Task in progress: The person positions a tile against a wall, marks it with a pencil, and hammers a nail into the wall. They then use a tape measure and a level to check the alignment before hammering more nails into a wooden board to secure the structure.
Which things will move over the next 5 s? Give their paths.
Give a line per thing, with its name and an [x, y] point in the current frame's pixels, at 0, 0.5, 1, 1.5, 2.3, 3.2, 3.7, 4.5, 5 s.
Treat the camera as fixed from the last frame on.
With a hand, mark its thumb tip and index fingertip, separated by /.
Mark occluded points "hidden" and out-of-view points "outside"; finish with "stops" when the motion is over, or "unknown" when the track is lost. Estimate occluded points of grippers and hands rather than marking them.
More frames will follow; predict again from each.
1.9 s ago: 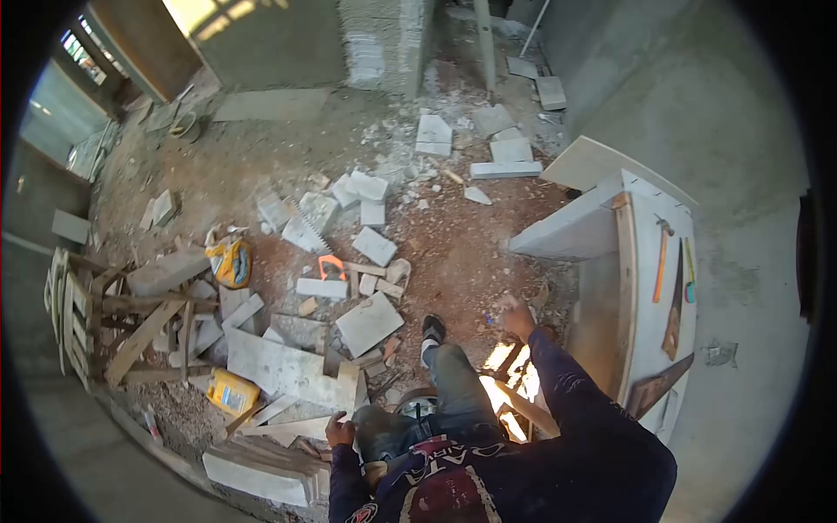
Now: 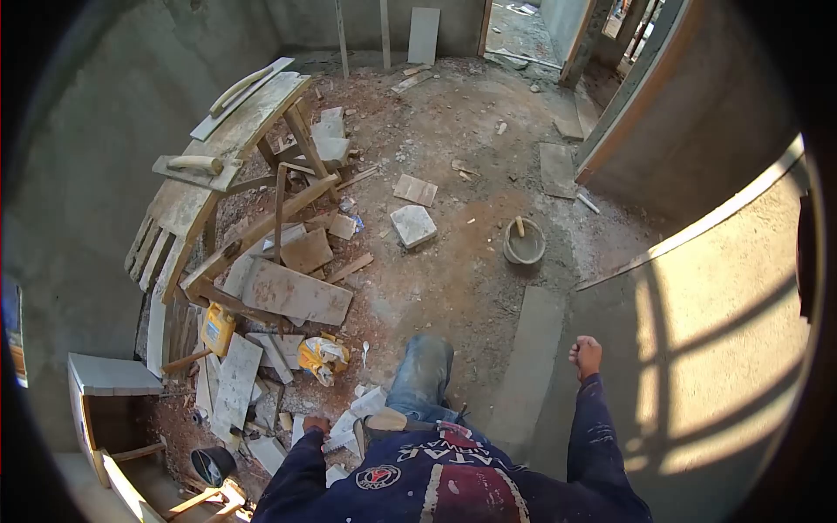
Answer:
large rectangular tile with reddish back: [424, 35] [424, 35] [424, 35] [424, 35] [427, 35] [390, 31] [295, 30] [214, 91] [132, 169]
left hand: [331, 424]/[327, 424] [422, 211]/[420, 210] [409, 173]/[416, 180] [409, 111]/[413, 112] [459, 45]/[457, 52] [399, 25]/[398, 32] [327, 17]/[314, 19] [241, 69]/[240, 79] [140, 140]/[143, 153]
right hand: [578, 340]/[575, 340] [535, 266]/[534, 266] [501, 93]/[499, 95] [472, 61]/[475, 62] [437, 31]/[436, 22] [407, 16]/[401, 19] [307, 21]/[310, 34] [220, 74]/[214, 83] [153, 135]/[149, 141]

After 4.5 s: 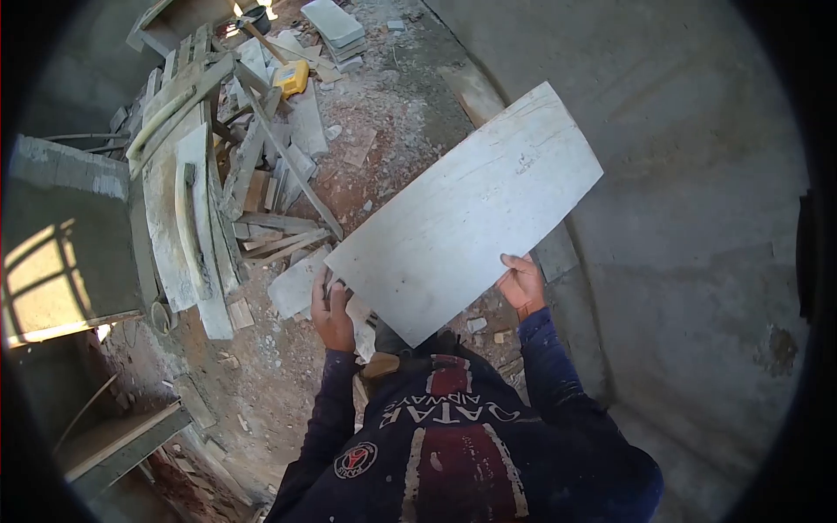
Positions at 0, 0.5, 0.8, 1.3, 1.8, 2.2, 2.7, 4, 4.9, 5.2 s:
large rectangular tile with reddish back: [464, 213] [465, 5] outside outside outside outside outside stops
left hand: [343, 289]/[321, 266] [364, 2]/[374, 13] outside outside outside outside outside outside outside outside
right hand: [503, 257]/[504, 230] [472, 44]/[467, 34] [440, 5]/outside outside outside outside outside outside outside outside

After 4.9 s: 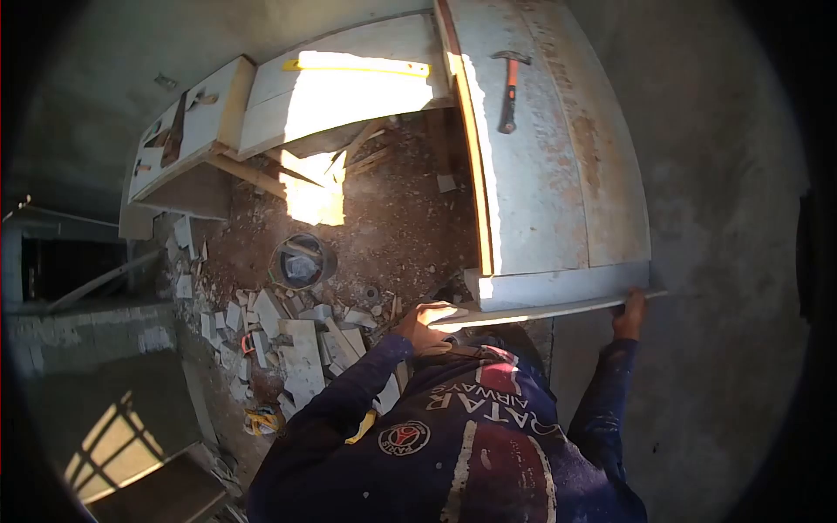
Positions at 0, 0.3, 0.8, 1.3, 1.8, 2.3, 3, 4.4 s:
large rectangular tile with reddish back: [547, 311] [551, 309] [540, 321] [325, 280] [173, 238] [222, 354] [303, 324] [320, 271]
teal tape measure with yellow blade: hidden [158, 131] [158, 131] [158, 131] [158, 131] [158, 131] [137, 159] [141, 159]
right hand: [631, 286]/[628, 286] [636, 285]/[632, 283] [630, 307]/[632, 308] unknown

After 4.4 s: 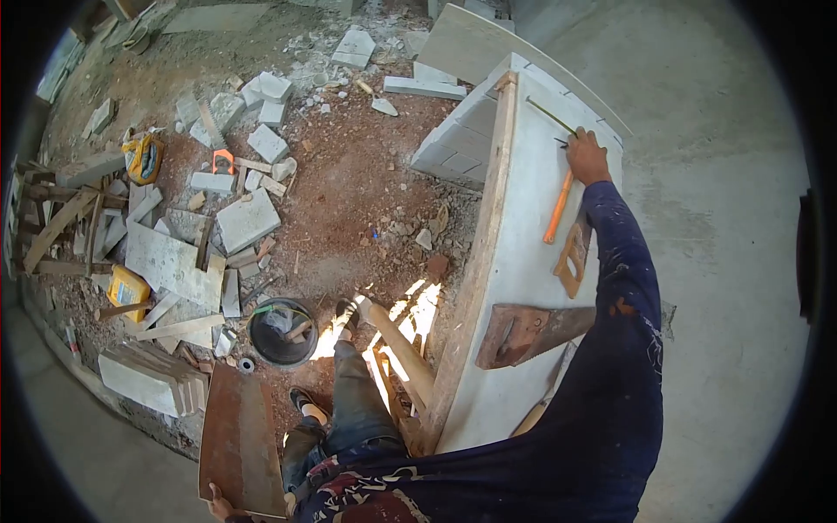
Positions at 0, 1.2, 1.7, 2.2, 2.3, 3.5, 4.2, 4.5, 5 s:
large rectangular tile with reddish back: [242, 442] [254, 463] [257, 454] [230, 494] [228, 501] outside outside stops
claw hammer with orange wooden handle: [560, 199] [524, 178] [531, 163] [304, 138] [275, 137] outside outside stops
teal tape measure with yellow blade: [583, 141] [585, 182] hidden hidden hidden outside outside stops
left hand: [205, 478]/[206, 476] [225, 496]/[229, 499] [240, 499]/[239, 496] outside outside outside outside outside outside
right hand: [573, 148]/[573, 143] [571, 189]/[578, 188] [550, 168]/[553, 159] [355, 193]/[360, 187] [355, 193]/[360, 187] outside outside outside outside

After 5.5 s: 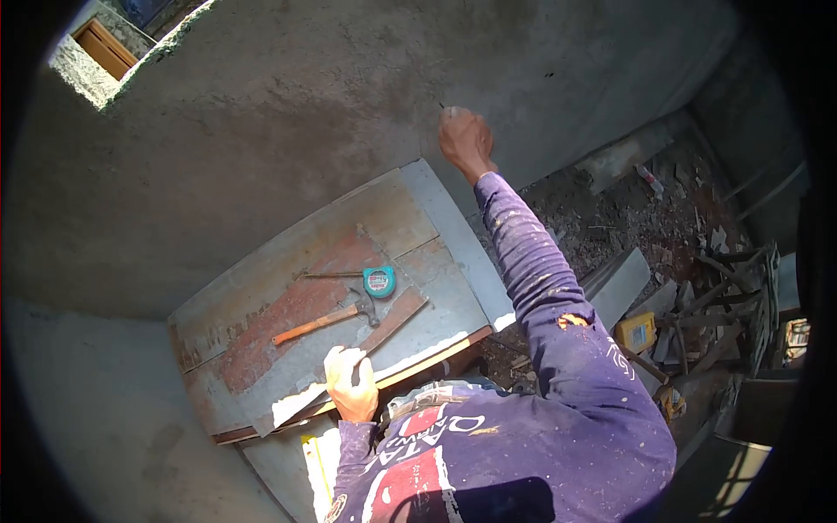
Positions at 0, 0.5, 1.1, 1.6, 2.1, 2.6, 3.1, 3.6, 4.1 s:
teal tape measure with yellow blade: [379, 281] [379, 281] [379, 281] [379, 281] [379, 281] [379, 281] [379, 281] [375, 287] [398, 227]
long metal nail: [443, 107] [561, 338] [522, 457] [535, 332] hidden hidden hidden hidden hidden
left hand: [365, 361]/[362, 356] [449, 339]/[456, 331] [517, 389]/[523, 384] [421, 362]/[419, 354] [357, 323]/[352, 314] [384, 342]/[383, 339] [404, 340]/[400, 334] [393, 296]/[359, 284] [408, 228]/[399, 214]
right hand: [447, 119]/[452, 128] [555, 353]/[547, 355] [510, 459]/[507, 466] [536, 338]/[537, 335] [350, 275]/[355, 253] [326, 292]/[331, 289] [298, 279]/[304, 274] [354, 265]/[356, 258] [414, 206]/[410, 212]

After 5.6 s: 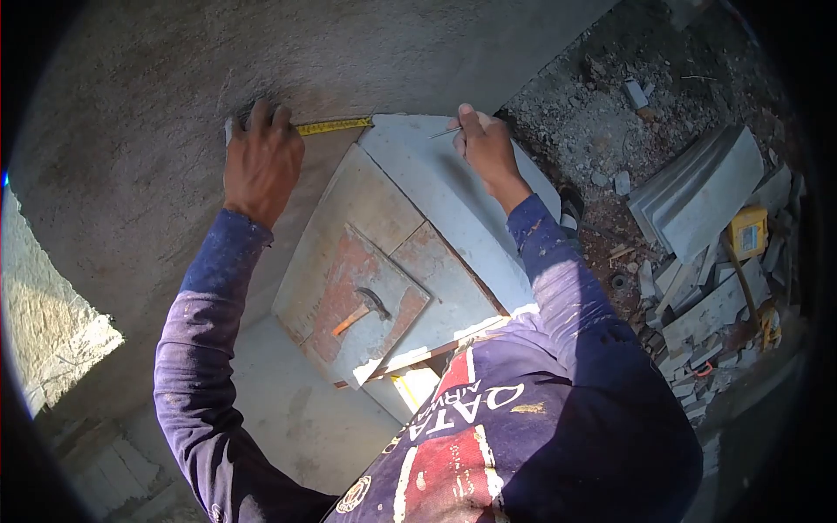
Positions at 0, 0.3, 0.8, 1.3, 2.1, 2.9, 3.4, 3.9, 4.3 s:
teal tape measure with yellow blade: [277, 132] [277, 130] [278, 130] [279, 129] [282, 128] [277, 154] [263, 324] [330, 344] [315, 311]
long metal nail: [447, 132] [397, 121] [382, 116] [373, 111] [365, 109] [357, 113] [407, 99] [389, 268] [376, 275]
left hand: [288, 140]/[279, 138] [288, 140]/[280, 141] [288, 139]/[280, 141] [288, 138]/[281, 141] [287, 135]/[279, 134] [284, 154]/[278, 160] [273, 318]/[266, 310] [314, 330]/[314, 322] [308, 301]/[306, 298]
right hand: [456, 114]/[444, 128] [403, 119]/[397, 119] [384, 118]/[386, 124] [372, 116]/[382, 120] [377, 120]/[379, 121] [377, 119]/[376, 117] [414, 108]/[424, 104] [392, 277]/[396, 265] [378, 281]/[380, 270]

